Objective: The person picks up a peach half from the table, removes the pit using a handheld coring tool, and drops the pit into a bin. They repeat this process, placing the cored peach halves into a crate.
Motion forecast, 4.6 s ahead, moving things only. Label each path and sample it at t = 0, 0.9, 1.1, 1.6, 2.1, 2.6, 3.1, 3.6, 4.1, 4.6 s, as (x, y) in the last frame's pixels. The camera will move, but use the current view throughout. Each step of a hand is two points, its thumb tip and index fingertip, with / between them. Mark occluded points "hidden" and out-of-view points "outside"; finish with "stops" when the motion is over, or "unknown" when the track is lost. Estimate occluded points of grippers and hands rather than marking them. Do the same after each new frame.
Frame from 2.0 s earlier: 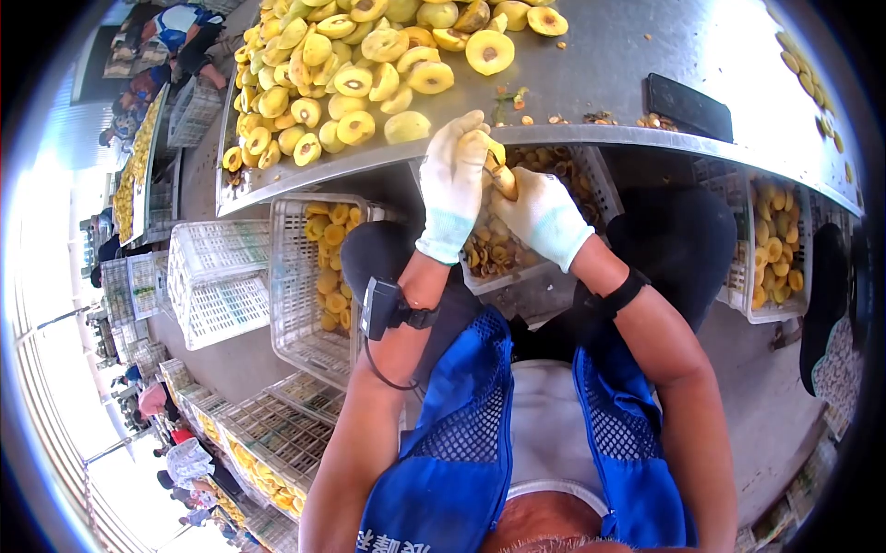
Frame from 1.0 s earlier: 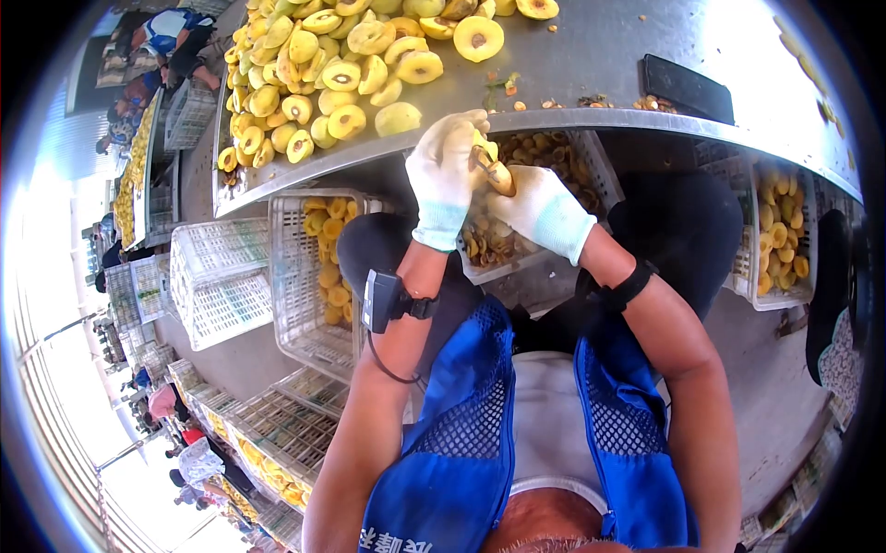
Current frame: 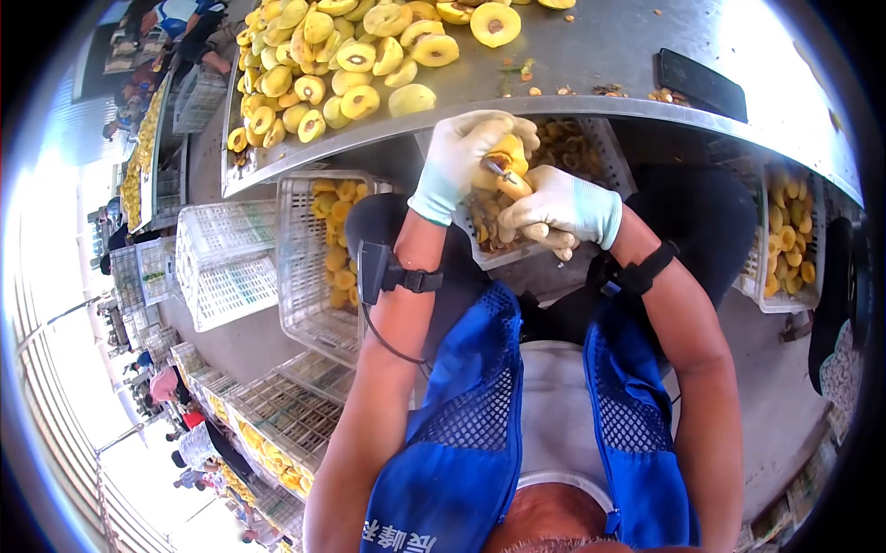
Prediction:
wooden-handled coring tool: (511, 182) (511, 162) (510, 163) (506, 158) (541, 122) (545, 120) (552, 112) (578, 106) (536, 126) (529, 137)
yellow peach half: (360, 102) (360, 102) (360, 97) (360, 85) (499, 105) (508, 116) (498, 111) (519, 125) (490, 103) (493, 107)
left hand: (503, 118)/(522, 129) (350, 129)/(331, 118) (371, 108)/(342, 86) (380, 92)/(352, 77) (499, 128)/(492, 91) (492, 121)/(489, 95) (501, 125)/(502, 99) (529, 148)/(524, 110) (500, 120)/(482, 78) (503, 128)/(493, 76)
right hand: (506, 221)/(517, 233) (490, 198)/(504, 202) (491, 196)/(506, 201) (486, 188)/(499, 190) (512, 131)/(509, 143) (509, 133)/(509, 136) (523, 117)/(522, 131) (550, 106)/(542, 121) (519, 140)/(528, 144) (514, 154)/(522, 164)

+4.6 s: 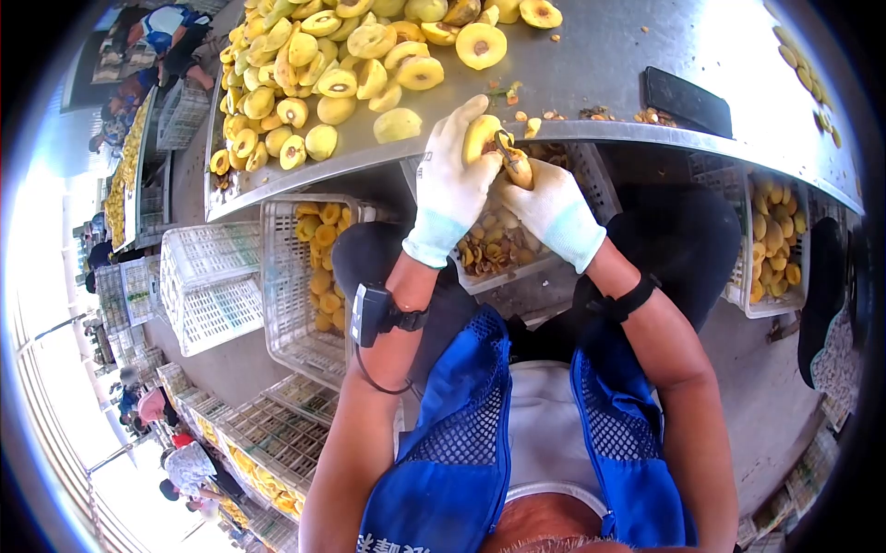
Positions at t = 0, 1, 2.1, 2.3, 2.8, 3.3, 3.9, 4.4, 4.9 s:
wooden-handled coring tool: (516, 166) (519, 193) (501, 209) (501, 213) (512, 199) (497, 199) (487, 191) (510, 172) (503, 181)
yellow peach half: (482, 138) (492, 153) (496, 182) (498, 185) hidden hidden hidden hidden hidden
yellow peach half: (292, 151) (292, 151) (292, 151) (292, 151) (292, 151) (295, 154) (379, 140) (467, 142) (475, 149)
left hand: (491, 158)/(481, 105) (518, 171)/(509, 125) (491, 152)/(516, 160) (495, 151)/(518, 164) (327, 183)/(323, 175) (305, 155)/(281, 136) (383, 143)/(369, 117) (467, 155)/(457, 119) (471, 162)/(467, 129)
right hand: (501, 184)/(509, 193) (493, 223)/(503, 234) (495, 243)/(494, 255) (491, 246)/(494, 263) (497, 232)/(514, 242) (481, 228)/(487, 231) (471, 216)/(476, 218) (498, 179)/(520, 182) (486, 208)/(492, 221)

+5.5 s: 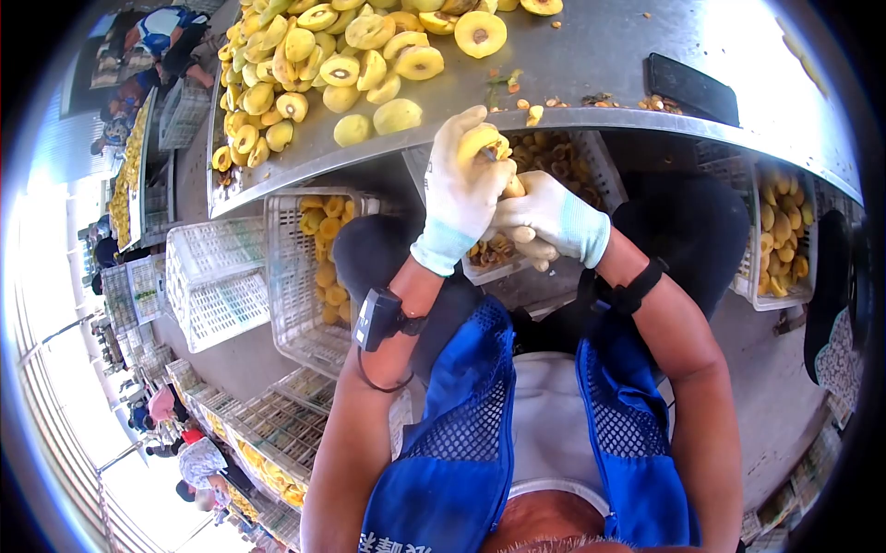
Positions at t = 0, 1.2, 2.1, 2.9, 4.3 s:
wooden-handled coring tool: (512, 185) (495, 213) (503, 179) (510, 162) (513, 169)
yellow peach half: (482, 144) (475, 176) hidden hidden hidden
greenish-yellow peach half: (352, 130) (352, 130) (345, 119) (464, 142) (480, 152)
left hand: (501, 167)/(485, 124) (432, 129)/(486, 134) (346, 107)/(337, 95) (423, 111)/(471, 104) (451, 124)/(489, 114)
right hand: (490, 219)/(501, 232) (487, 261)/(490, 276) (480, 215)/(494, 221) (484, 188)/(492, 193) (494, 196)/(503, 202)

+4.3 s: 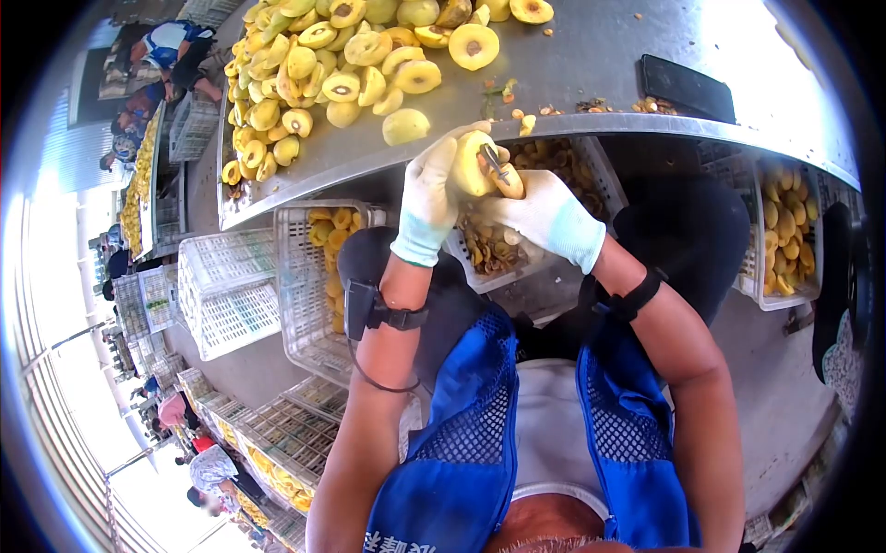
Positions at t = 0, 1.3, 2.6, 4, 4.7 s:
wooden-handled coring tool: (507, 178) (508, 171) (506, 193) (512, 221) (505, 275)
greenish-yellow peach half: (475, 163) (471, 155) (478, 159) (480, 196) (469, 258)
left hand: (443, 138)/(482, 126) (478, 172)/(478, 115) (497, 169)/(492, 131) (505, 204)/(492, 164) (484, 246)/(468, 212)
right hand: (489, 206)/(499, 211) (487, 196)/(494, 204) (484, 225)/(493, 232) (493, 248)/(510, 237) (503, 318)/(518, 318)

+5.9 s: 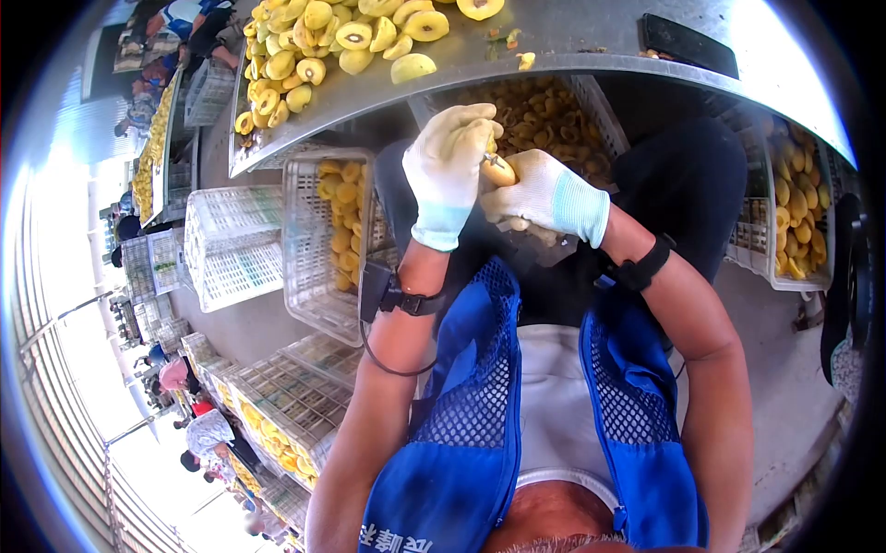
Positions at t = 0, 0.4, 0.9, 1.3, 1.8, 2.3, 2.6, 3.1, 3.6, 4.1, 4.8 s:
wooden-handled coring tool: (497, 169) (501, 170) (502, 174) (502, 173) (494, 172) (492, 164) (505, 146) (503, 131) (509, 124) (506, 117) (505, 128)
greenish-yellow peach half: (489, 141) (495, 143) (498, 143) (502, 146) (485, 141) (482, 127) (354, 138) hidden hidden hidden hidden
pale yellow peach half: (413, 68) (413, 68) (413, 68) (413, 68) (413, 68) (413, 68) (413, 68) (416, 61) (414, 63) (452, 102) (470, 120)
left hand: (478, 122)/(484, 111) (482, 121)/(493, 113) (489, 119)/(498, 112) (489, 124)/(507, 122) (464, 108)/(496, 116) (462, 104)/(475, 101) (375, 124)/(356, 116) (437, 60)/(402, 48) (428, 62)/(393, 54) (406, 81)/(459, 69) (431, 95)/(472, 93)
right hand: (488, 207)/(504, 214) (497, 213)/(511, 222) (493, 215)/(509, 229) (491, 205)/(509, 215) (487, 202)/(494, 207) (488, 178)/(497, 181) (499, 158)/(517, 159) (492, 149)/(514, 151) (497, 141)/(515, 145) (496, 134)/(516, 136) (506, 142)/(521, 141)

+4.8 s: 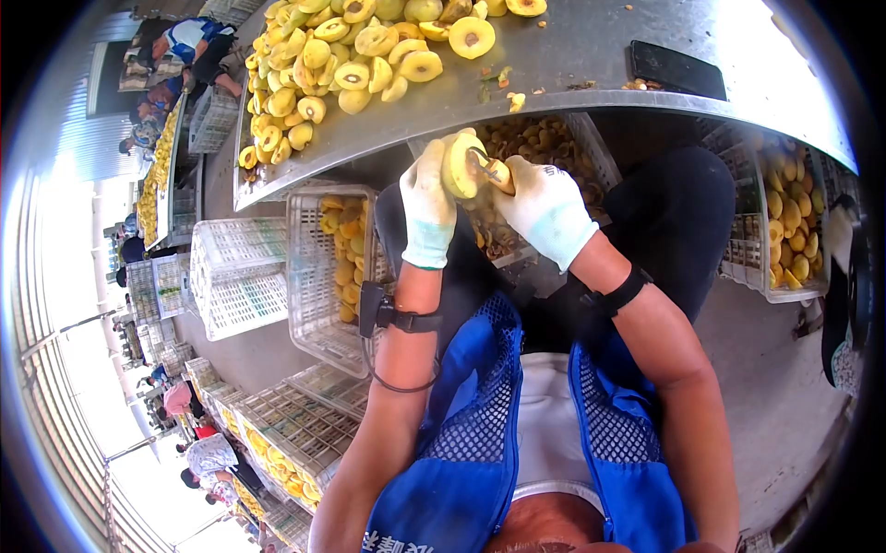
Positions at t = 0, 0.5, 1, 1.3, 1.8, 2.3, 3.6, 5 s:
wooden-handled coring tool: (497, 173) (496, 190) (499, 206) (499, 212) (498, 213) (491, 214) (487, 196) (493, 171)
pale yellow peach half: (464, 165) (465, 176) (472, 179) (485, 184) (496, 186) (482, 181) hidden hidden
yellow peach half: (352, 76) (352, 76) (352, 76) (352, 76) (352, 76) (352, 76) (352, 76) (455, 150)
left hand: (426, 144)/(465, 139) (441, 155)/(462, 140) (488, 182)/(482, 152) (482, 178)/(498, 160) (482, 168)/(502, 158) (460, 160)/(483, 145) (316, 177)/(298, 172) (423, 138)/(458, 133)
right hand: (498, 186)/(512, 184) (492, 207)/(505, 210) (498, 226)/(504, 229) (501, 242)/(507, 249) (494, 252)/(506, 257) (482, 250)/(498, 254) (464, 226)/(477, 231) (480, 184)/(494, 189)

